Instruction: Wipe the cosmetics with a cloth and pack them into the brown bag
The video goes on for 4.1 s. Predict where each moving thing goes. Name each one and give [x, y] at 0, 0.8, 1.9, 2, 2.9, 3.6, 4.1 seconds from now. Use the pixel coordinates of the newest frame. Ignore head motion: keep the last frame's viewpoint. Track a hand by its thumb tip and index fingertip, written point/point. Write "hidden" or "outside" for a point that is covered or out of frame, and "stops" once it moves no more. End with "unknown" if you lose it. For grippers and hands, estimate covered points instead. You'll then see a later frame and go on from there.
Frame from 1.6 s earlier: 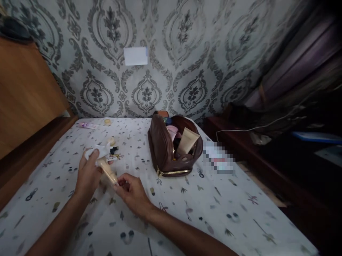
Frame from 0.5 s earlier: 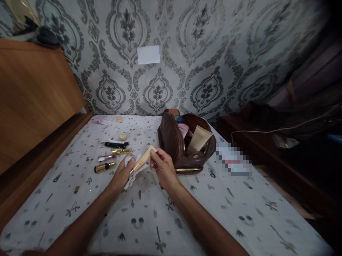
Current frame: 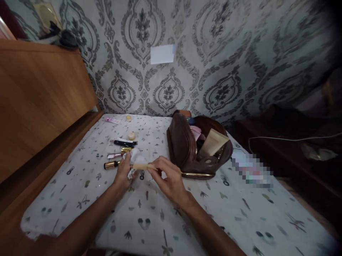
white cloth: [135, 162] [181, 178] hidden hidden hidden [189, 157] hidden
slim beige tube: [142, 166] [250, 151] [225, 136] [222, 137] [220, 150] [219, 149] hidden
left hand: [132, 150]/[133, 158] [173, 179]/[194, 167] [183, 174]/[197, 166] [184, 173]/[197, 166] [184, 161]/[195, 158] [182, 152]/[195, 145] [178, 154]/[191, 148]
right hand: [150, 168]/[150, 173] [279, 154]/[274, 160] [231, 132]/[226, 140] [228, 132]/[220, 133] [225, 147]/[217, 147] [226, 151]/[219, 152] [202, 134]/[197, 131]

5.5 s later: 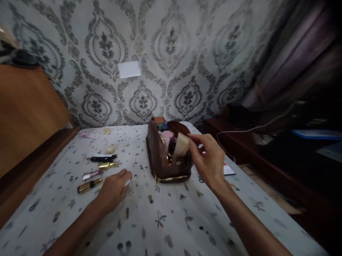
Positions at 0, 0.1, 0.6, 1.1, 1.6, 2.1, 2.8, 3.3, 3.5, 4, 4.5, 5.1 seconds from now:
white cloth: [128, 183] [120, 177] [91, 160] [89, 158] [127, 201] [116, 204] [106, 200] [129, 192] [129, 192] [111, 182] [132, 179] [162, 174]
black tube: [102, 159] [102, 159] [102, 160] [100, 154] [131, 174] [129, 207] [120, 207] [139, 171] [136, 179] [126, 174] [121, 177] [200, 152]
left hand: [122, 183]/[129, 182] [116, 178]/[123, 177] [89, 162]/[95, 158] [88, 162]/[92, 157] [128, 191]/[128, 185] [129, 171]/[128, 177] [119, 170]/[123, 181] [131, 183]/[134, 175] [126, 179]/[132, 182] [111, 166]/[113, 164] unknown
right hand: [190, 142]/[185, 138] [186, 145]/[181, 141] [130, 180]/[124, 181] [127, 187]/[123, 187] [134, 175]/[126, 180] [117, 204]/[121, 199] [116, 214]/[113, 193] [135, 174]/[131, 171] [134, 172]/[134, 170] [134, 172]/[135, 165] [135, 175]/[130, 171] [226, 151]/[218, 145]

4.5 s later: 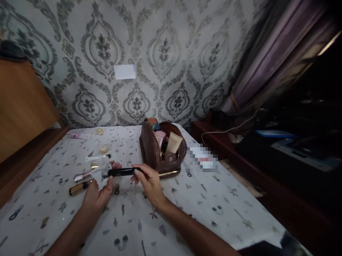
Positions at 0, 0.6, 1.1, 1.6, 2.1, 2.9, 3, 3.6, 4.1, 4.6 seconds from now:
white cloth: [131, 174] [159, 168] [164, 162] [163, 171] [162, 170] [165, 174] [165, 175] [152, 185] [129, 172] [110, 162]
black tube: [121, 172] [193, 146] [174, 143] hidden hidden hidden hidden hidden hidden hidden
shiny gold bottle: [96, 166] [96, 166] [96, 166] [96, 166] [96, 166] [96, 166] [96, 166] [96, 166] [96, 166] [116, 160]
right hand: [135, 169]/[130, 166] [211, 144]/[205, 140] [175, 140]/[173, 142] [165, 142]/[163, 140] [163, 141]/[160, 142] [180, 170]/[173, 162] [179, 169]/[172, 163] [178, 167]/[171, 161] [167, 167]/[161, 162] [129, 177]/[126, 173]

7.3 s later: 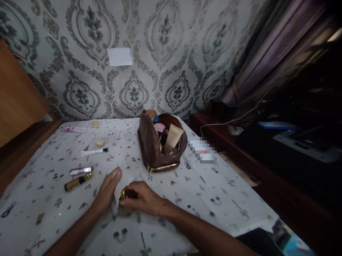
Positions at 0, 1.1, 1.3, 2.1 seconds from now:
white cloth: [116, 199] [130, 196] [160, 181] hidden
shiny gold bottle: [123, 194] [150, 170] [185, 141] [176, 138]
left hand: [119, 173]/[120, 170] [136, 170]/[137, 165] [166, 168]/[162, 152] [158, 170]/[172, 155]
right hand: [118, 204]/[125, 203] [157, 165]/[159, 161] [196, 137]/[201, 136] [177, 139]/[175, 137]

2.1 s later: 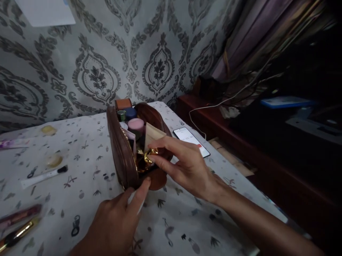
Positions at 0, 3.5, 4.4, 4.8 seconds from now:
shiny gold bottle: [149, 156] hidden [151, 147] [151, 147]
wide cream tube with white cap: [154, 137] [149, 133] [187, 123] [148, 140]
left hand: [130, 204]/[149, 177] [100, 102]/[120, 102] [111, 165]/[123, 152] [115, 167]/[122, 155]
right hand: [151, 156]/[149, 152] [124, 146]/[122, 123] [196, 109]/[169, 116] [164, 123]/[148, 112]

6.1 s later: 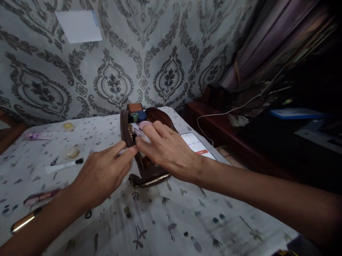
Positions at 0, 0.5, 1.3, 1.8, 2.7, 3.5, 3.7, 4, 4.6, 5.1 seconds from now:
white cloth: [123, 151] [130, 170] [135, 165] [136, 165] [70, 215] [21, 211] [27, 226] [36, 218] [62, 237] [82, 225]
tan makeup tube with gold cap: [27, 220] [27, 220] [27, 220] [27, 220] [27, 220] [27, 220] [32, 221] [42, 222] [62, 225] [83, 233]
left hand: [129, 157]/[135, 152] [129, 158]/[139, 145] [129, 157]/[142, 143] [131, 156]/[144, 143] [68, 215]/[83, 201] [21, 191]/[37, 180] [32, 205]/[47, 192] [29, 203]/[37, 187] [62, 223]/[62, 222] [83, 205]/[86, 214]
right hand: [146, 140]/[140, 141] [155, 149]/[134, 137] [169, 185]/[157, 179] [169, 179]/[156, 171] [123, 216]/[108, 220] [92, 216]/[91, 217] [92, 220]/[89, 222] [92, 220]/[90, 222] [77, 232]/[82, 215] [83, 227]/[86, 213]

